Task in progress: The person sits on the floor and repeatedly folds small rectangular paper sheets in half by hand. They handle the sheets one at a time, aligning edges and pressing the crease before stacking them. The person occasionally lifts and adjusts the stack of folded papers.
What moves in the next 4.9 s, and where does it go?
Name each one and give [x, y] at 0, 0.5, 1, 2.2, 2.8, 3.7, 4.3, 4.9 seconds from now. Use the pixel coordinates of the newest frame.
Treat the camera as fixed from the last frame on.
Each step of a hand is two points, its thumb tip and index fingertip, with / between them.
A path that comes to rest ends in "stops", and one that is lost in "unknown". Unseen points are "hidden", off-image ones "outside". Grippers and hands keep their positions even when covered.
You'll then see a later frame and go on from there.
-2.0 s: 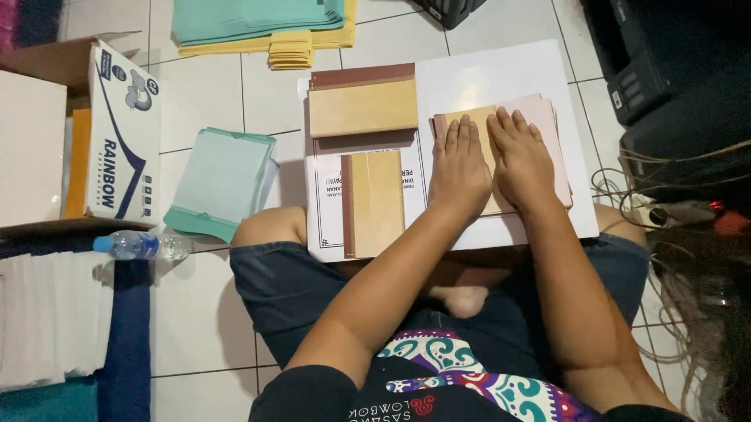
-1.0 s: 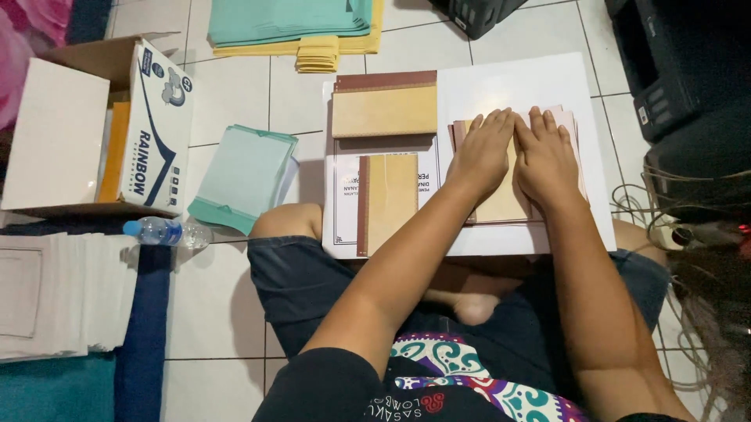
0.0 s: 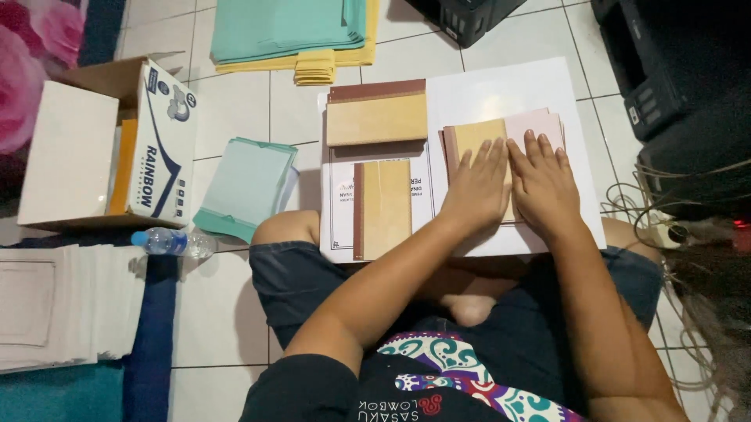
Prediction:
tan and pink paper sheet with brown edge: [481, 172] [486, 173] [487, 176] [386, 208] stops
left hand: [508, 182]/[505, 148] [511, 165]/[512, 129] [517, 208]/[521, 164] [397, 252]/[416, 221] [520, 183]/[515, 146] [514, 190]/[508, 148] [511, 190]/[503, 153] [510, 189]/[508, 161]
right hand: [516, 170]/[510, 143] [518, 173]/[515, 146] [523, 173]/[534, 140] [520, 171]/[530, 140] [521, 174]/[527, 142] [553, 177]/[575, 157] [570, 181]/[576, 157] [553, 171]/[530, 175]

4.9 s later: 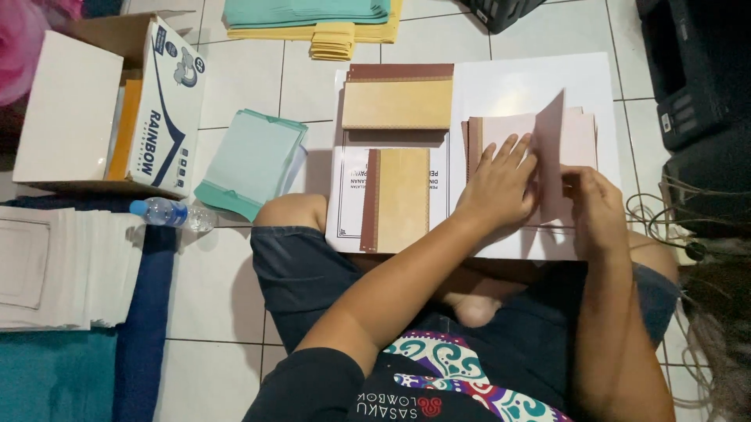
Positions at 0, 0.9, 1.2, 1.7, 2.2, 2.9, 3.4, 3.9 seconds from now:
tan and pink paper sheet with brown edge: [534, 170] [499, 166] stops
left hand: [532, 187]/[532, 158] [518, 165]/[524, 128] [507, 160]/[516, 124] [508, 159]/[513, 122] [509, 161]/[506, 121] [511, 159]/[505, 118] [517, 166]/[538, 133] [513, 151]/[530, 118]
right hand: [583, 172]/[557, 174] [532, 190]/[523, 155] [532, 194]/[524, 159] [523, 167]/[519, 131] [516, 160]/[522, 128] [517, 160]/[522, 127] [526, 172]/[536, 140] [529, 171]/[532, 139]

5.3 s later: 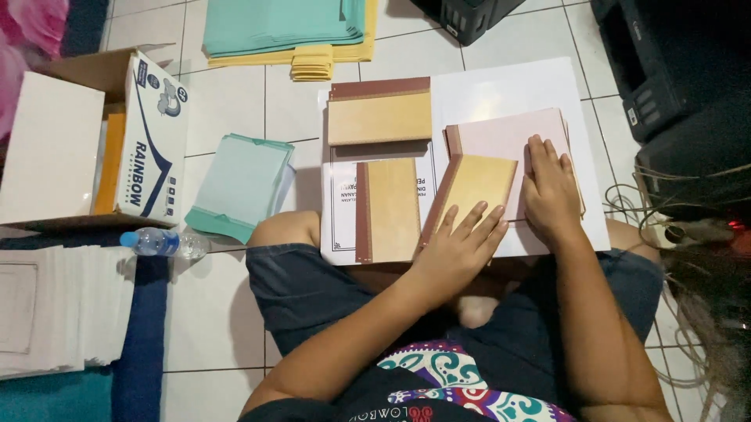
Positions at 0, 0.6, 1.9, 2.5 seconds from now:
tan and pink paper sheet with brown edge: [469, 207] [385, 209] [379, 206] [379, 206]
left hand: [493, 246]/[510, 219] [427, 258]/[423, 220] [522, 189]/[508, 147] [513, 187]/[507, 145]
right hand: [527, 178]/[532, 140] [522, 175]/[526, 146] [543, 180]/[569, 162] [605, 166]/[557, 163]

